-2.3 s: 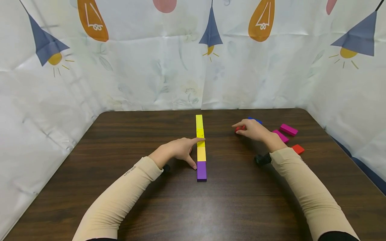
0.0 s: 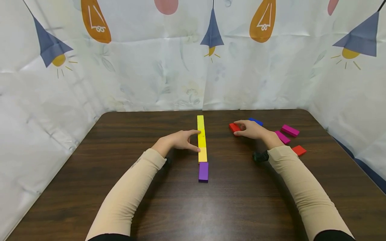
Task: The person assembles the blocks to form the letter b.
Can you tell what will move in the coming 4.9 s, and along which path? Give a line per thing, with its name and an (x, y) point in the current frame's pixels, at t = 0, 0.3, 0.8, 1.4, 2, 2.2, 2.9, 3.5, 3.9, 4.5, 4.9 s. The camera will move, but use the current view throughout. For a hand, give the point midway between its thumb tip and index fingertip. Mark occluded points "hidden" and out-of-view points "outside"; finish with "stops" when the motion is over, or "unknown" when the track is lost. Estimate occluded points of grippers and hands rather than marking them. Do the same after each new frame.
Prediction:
red wooden block: (235, 128) (232, 129) (230, 129) (225, 132) (221, 133) (219, 134) (214, 135) stops
right hand: (229, 128) (229, 129) (227, 129) (223, 131) (218, 134) (216, 134) (212, 136) stops

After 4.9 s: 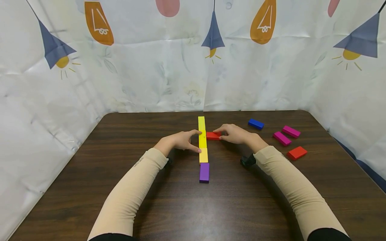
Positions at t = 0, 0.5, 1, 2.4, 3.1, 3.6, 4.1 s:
right hand: (211, 136) (211, 136) (212, 137) (211, 136) (211, 140) (206, 154) (201, 168)

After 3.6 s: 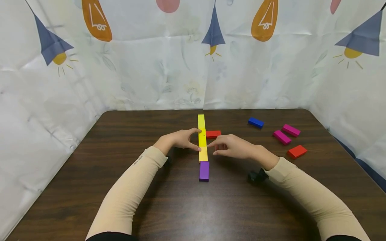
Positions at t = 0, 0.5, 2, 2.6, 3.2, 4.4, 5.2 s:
right hand: (206, 153) (201, 167) (197, 175) (220, 148) (243, 130) (253, 121) (252, 122)

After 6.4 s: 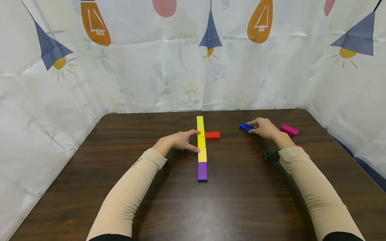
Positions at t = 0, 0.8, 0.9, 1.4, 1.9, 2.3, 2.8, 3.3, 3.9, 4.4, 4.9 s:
blue wooden block: (246, 127) (242, 131) (242, 132) (239, 134) (236, 134) (233, 135) (231, 136) stops
right hand: (243, 128) (239, 131) (238, 132) (235, 133) (232, 135) (229, 135) (226, 136) (225, 137) stops

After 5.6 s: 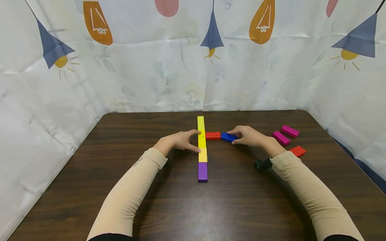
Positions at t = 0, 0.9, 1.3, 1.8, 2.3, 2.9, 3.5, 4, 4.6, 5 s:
right hand: (225, 139) (225, 139) (225, 139) (229, 138) (244, 134) (267, 136) (277, 138) (276, 139) (275, 140) (273, 142)

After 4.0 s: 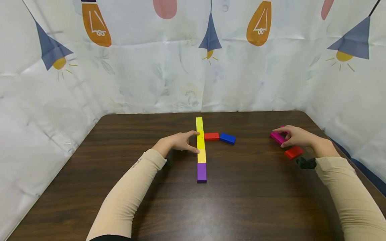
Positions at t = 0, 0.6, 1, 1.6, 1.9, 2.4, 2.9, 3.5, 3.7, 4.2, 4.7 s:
magenta wooden block: (278, 139) (277, 139) (275, 141) (270, 143) (268, 144) (263, 145) (257, 146) (248, 148) (245, 148) (243, 148) (241, 148)
right hand: (274, 139) (273, 140) (271, 143) (265, 145) (262, 145) (258, 146) (251, 147) (241, 150) (239, 150) (237, 149) (235, 150)

